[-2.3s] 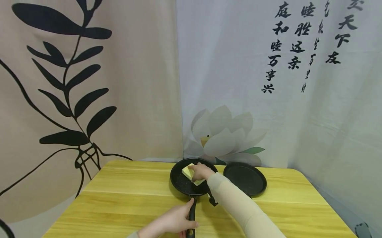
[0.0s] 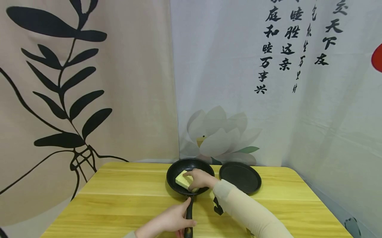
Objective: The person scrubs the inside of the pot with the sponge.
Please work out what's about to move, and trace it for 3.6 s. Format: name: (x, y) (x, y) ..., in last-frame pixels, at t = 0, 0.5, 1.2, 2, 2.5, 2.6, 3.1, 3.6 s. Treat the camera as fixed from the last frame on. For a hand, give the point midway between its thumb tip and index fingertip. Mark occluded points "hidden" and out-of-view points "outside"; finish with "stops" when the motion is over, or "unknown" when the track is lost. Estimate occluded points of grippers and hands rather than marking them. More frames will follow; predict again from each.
yellow sponge: (185, 180) (191, 172) (209, 158) (235, 156) (252, 159) (254, 159) (265, 166) (271, 173)
right hand: (182, 182) (187, 172) (206, 159) (231, 156) (248, 159) (251, 160) (261, 166) (267, 172)

